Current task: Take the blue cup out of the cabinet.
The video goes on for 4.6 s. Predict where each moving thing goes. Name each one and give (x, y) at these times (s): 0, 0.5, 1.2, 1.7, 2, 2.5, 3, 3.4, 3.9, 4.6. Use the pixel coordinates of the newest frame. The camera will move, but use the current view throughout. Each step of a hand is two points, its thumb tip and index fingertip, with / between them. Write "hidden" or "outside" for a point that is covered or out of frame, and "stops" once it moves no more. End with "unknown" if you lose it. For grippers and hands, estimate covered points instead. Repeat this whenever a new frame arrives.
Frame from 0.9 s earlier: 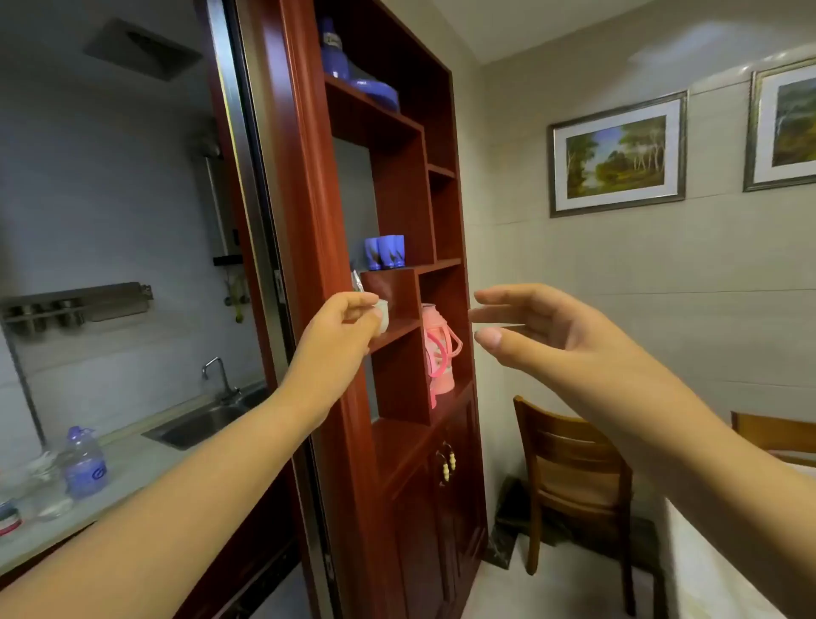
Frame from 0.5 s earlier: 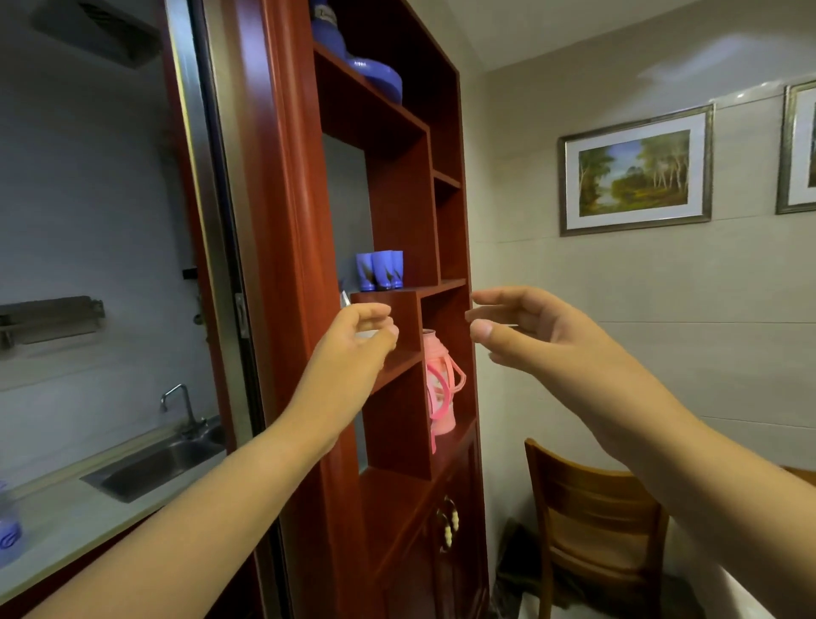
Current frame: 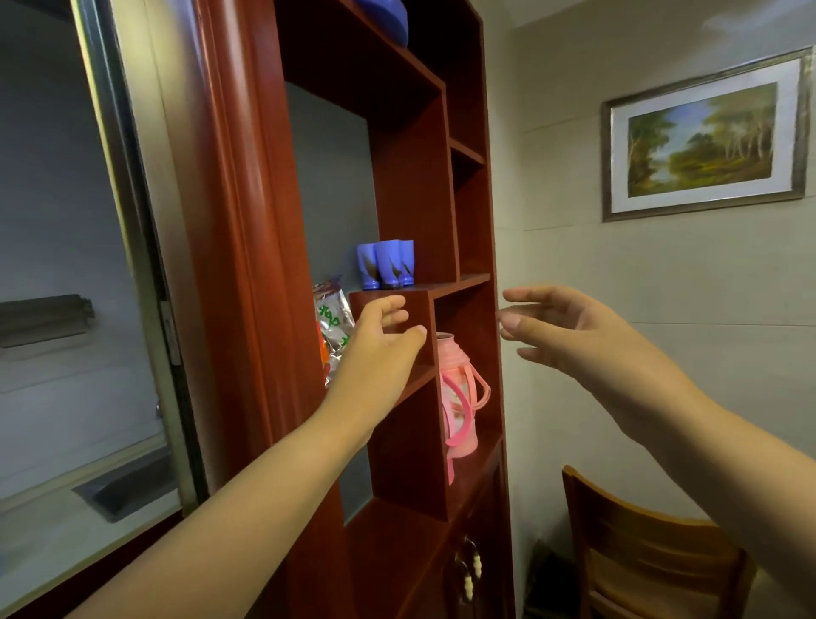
blue plastic cup: hidden hidden hidden hidden (406, 261) (399, 263) (405, 226) (428, 219) (435, 256) (445, 259)
left hand: (420, 323)/(408, 293) (441, 268)/(425, 250) (404, 255)/(372, 235) (403, 265)/(372, 232) (404, 262)/(369, 233) (395, 264)/(362, 237) (394, 266)/(367, 239) (394, 259)/(369, 239) (398, 263)/(373, 243) (408, 263)/(392, 252)
right hand: (501, 314)/(498, 290) (492, 264)/(486, 250) (434, 244)/(431, 233) (401, 226)/(396, 219) (386, 236)/(386, 236) (384, 243)/(382, 237) (392, 205)/(391, 200) (420, 195)/(416, 191) (413, 235)/(418, 225) (426, 241)/(431, 227)

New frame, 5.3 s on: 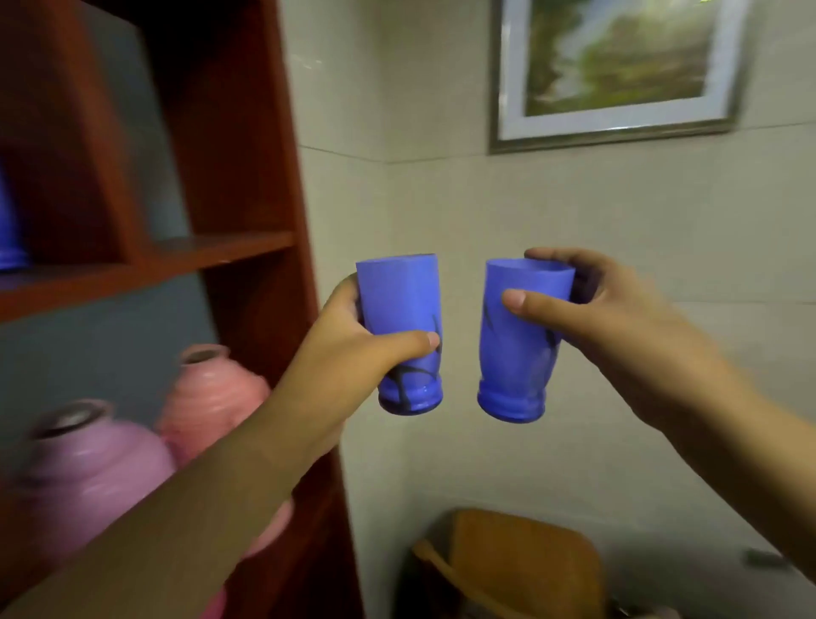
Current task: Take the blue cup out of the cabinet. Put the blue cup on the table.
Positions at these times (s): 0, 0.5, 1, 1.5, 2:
blue plastic cup: (402, 333) outside outside outside outside
blue plastic cup: (522, 338) outside outside hidden hidden
left hand: (431, 343)/(411, 284) outside outside outside outside
right hand: (502, 297)/(516, 250) outside unknown

